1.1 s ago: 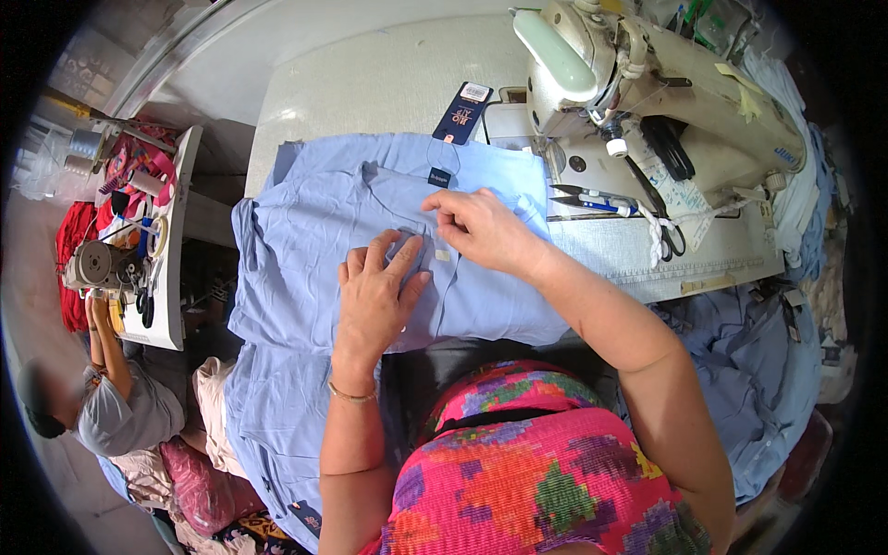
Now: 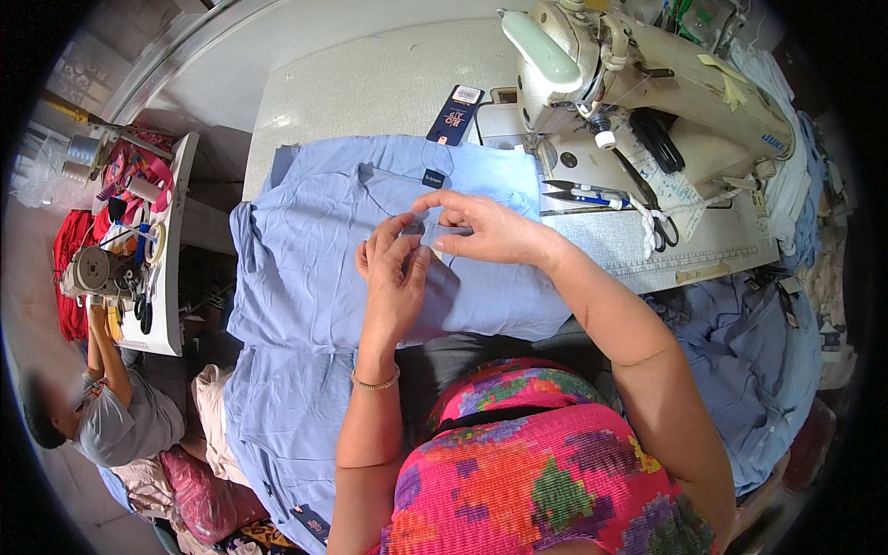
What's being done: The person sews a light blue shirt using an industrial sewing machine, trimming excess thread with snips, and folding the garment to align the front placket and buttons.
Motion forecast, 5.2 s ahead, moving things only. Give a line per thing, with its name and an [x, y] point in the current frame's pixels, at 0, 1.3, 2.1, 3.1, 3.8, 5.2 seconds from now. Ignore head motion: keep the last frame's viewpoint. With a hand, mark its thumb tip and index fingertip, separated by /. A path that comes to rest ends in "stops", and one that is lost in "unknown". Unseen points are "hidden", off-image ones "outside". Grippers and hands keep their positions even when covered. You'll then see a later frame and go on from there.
light blue buttoned shirt: [386, 259] [386, 259] [378, 267] [394, 261] [397, 259] [411, 261]
left hand: [426, 255]/[419, 246] [432, 267]/[433, 265] [223, 303]/[228, 299] [238, 313]/[243, 310] [431, 254]/[423, 231] [425, 228]/[432, 224]
right hand: [443, 243]/[419, 211] [454, 258]/[423, 223] [462, 225]/[439, 193] [457, 224]/[436, 198] [469, 230]/[431, 195] [521, 229]/[499, 188]

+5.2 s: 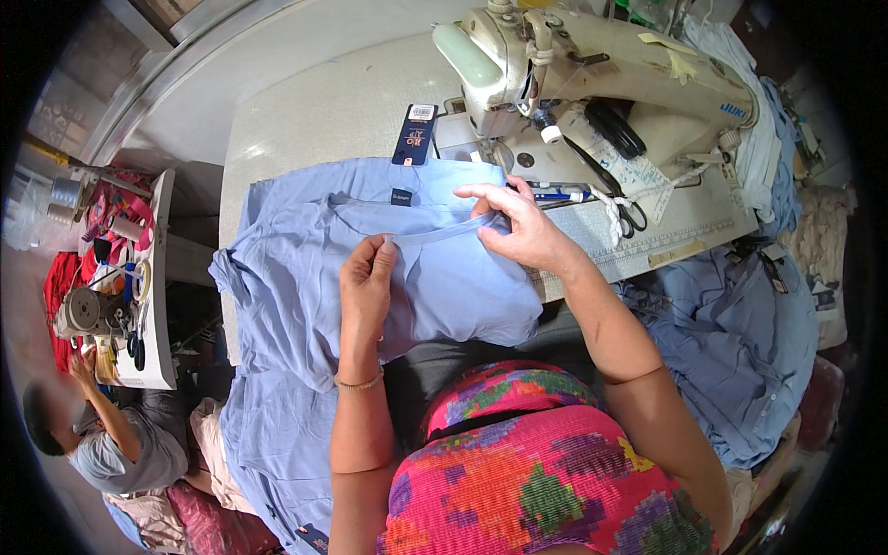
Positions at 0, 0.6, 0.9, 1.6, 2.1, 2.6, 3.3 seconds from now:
blue-handled thread snips: [555, 193] [555, 193] [555, 193] [555, 193] [555, 193] [531, 194] [499, 247]
left hand: [391, 244]/[398, 240] [395, 253]/[396, 233] [397, 255]/[397, 233] [461, 250]/[452, 225] [455, 244]/[447, 236] stops
right hand: [484, 234]/[457, 198] [480, 232]/[459, 199] [481, 231]/[460, 199] [476, 234]/[456, 201] [513, 205]/[496, 174] [543, 201]/[536, 186] [489, 260]/[491, 239]

